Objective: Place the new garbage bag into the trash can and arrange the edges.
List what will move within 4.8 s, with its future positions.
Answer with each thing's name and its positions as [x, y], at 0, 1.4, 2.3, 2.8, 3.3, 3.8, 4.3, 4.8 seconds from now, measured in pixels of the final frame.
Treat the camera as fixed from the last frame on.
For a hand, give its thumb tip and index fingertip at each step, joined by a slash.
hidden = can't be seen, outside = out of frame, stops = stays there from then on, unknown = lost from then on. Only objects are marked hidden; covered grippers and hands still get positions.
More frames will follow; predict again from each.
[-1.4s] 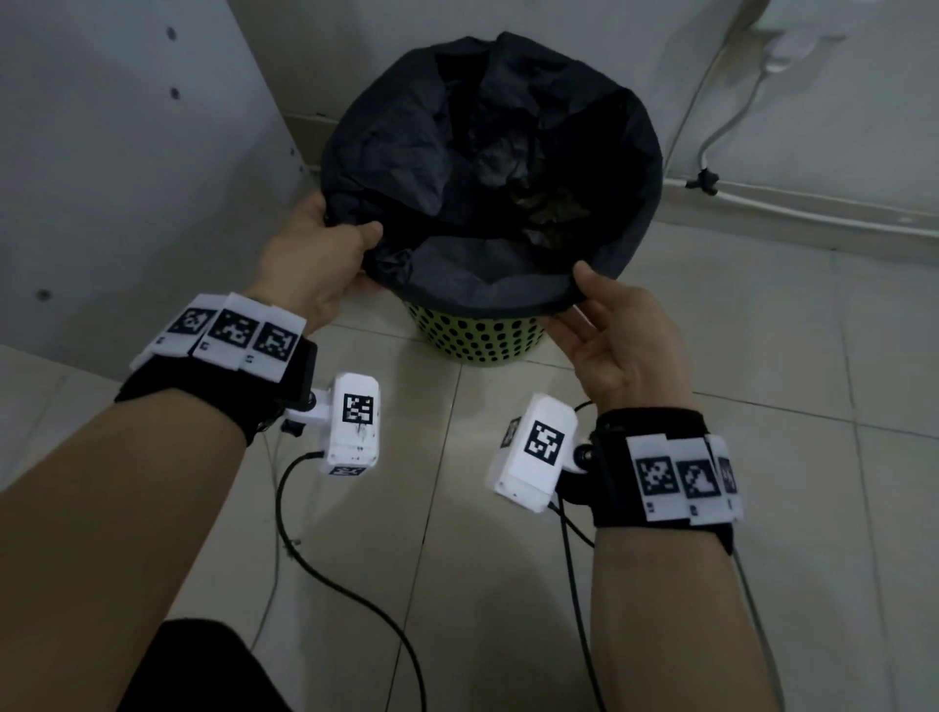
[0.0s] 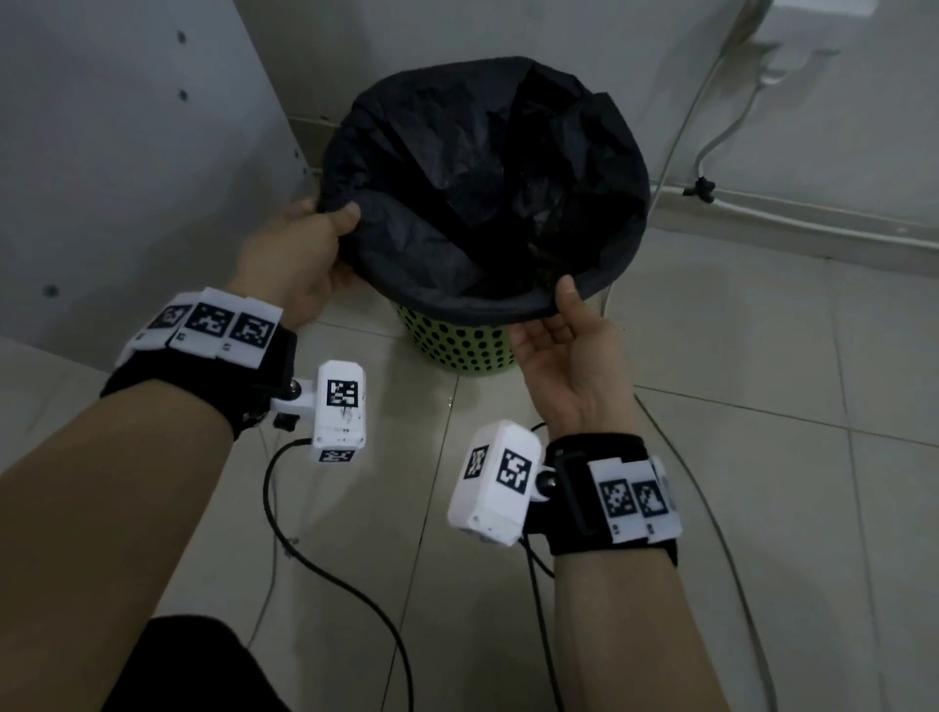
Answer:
green perforated trash can: [464, 338] [459, 331] [463, 336] [472, 346] [454, 341] [442, 335] [435, 328] [454, 328]
left hand: [360, 207]/[361, 200] [341, 216]/[348, 197] [362, 219]/[346, 217] [364, 216]/[364, 211] [327, 216]/[326, 186] [324, 212]/[318, 204] [348, 210]/[352, 200] [362, 206]/[363, 205]
right hand: [553, 281]/[535, 273] [574, 256]/[549, 263] [594, 282]/[568, 278] [572, 281]/[564, 282] [557, 266]/[537, 269] [533, 282]/[510, 278] [507, 282]/[492, 271] [527, 277]/[518, 265]

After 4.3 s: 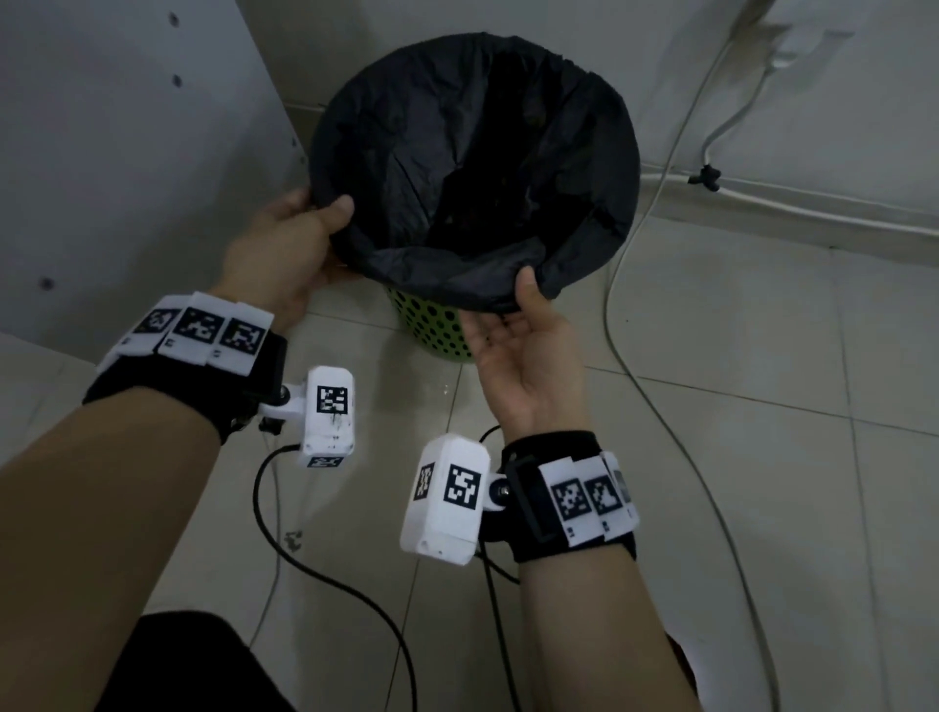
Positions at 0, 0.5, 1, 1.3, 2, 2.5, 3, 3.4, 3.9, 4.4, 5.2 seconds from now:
black garbage bag: [475, 170] [493, 170] [479, 161] [488, 158] [497, 156] [476, 163] [459, 164] [467, 161] [485, 173] [505, 182] [591, 312]
green perforated trash can: [439, 320] [458, 320] [459, 311] [462, 307] [467, 308] [455, 305] [446, 315] [456, 321] [475, 335] [487, 333] [589, 335]
left hand: [349, 199]/[353, 189] [363, 196]/[365, 194] [374, 210]/[372, 200] [380, 225]/[381, 204] [385, 222]/[384, 200] [366, 204]/[358, 205] [341, 187]/[335, 188] [339, 204]/[336, 180] [350, 199]/[352, 181] [369, 199]/[371, 195] [427, 245]/[444, 209]
right hand: [513, 273]/[497, 262] [534, 267]/[523, 256] [544, 255]/[531, 255] [533, 287]/[529, 263] [545, 260]/[534, 254] [496, 269]/[478, 274] [524, 259]/[511, 254] [527, 279]/[520, 268] [576, 298]/[560, 289] [590, 279]/[583, 281] [474, 252]/[469, 245]

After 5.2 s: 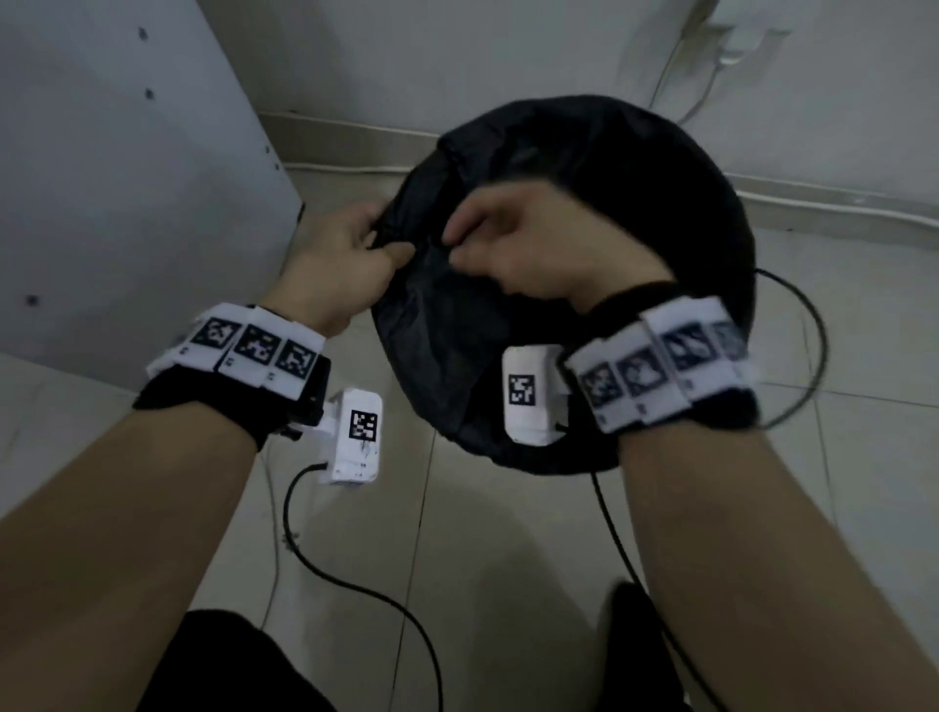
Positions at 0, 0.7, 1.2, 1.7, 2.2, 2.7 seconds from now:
black garbage bag: [565, 301] [592, 392] [607, 400] [609, 386] [453, 261] [415, 209]
green perforated trash can: [565, 323] [586, 401] [602, 413] [607, 394] [459, 286] [429, 354]
left hand: [407, 245]/[421, 210] [421, 290]/[444, 249] [443, 301]/[469, 256] [465, 286]/[486, 247] [319, 250]/[336, 227] [268, 232]/[289, 224]
right hand: [452, 249]/[447, 243] [465, 373]/[493, 330] [495, 379]/[496, 381] [544, 395]/[545, 389] [630, 213]/[632, 253] [533, 261]/[525, 285]

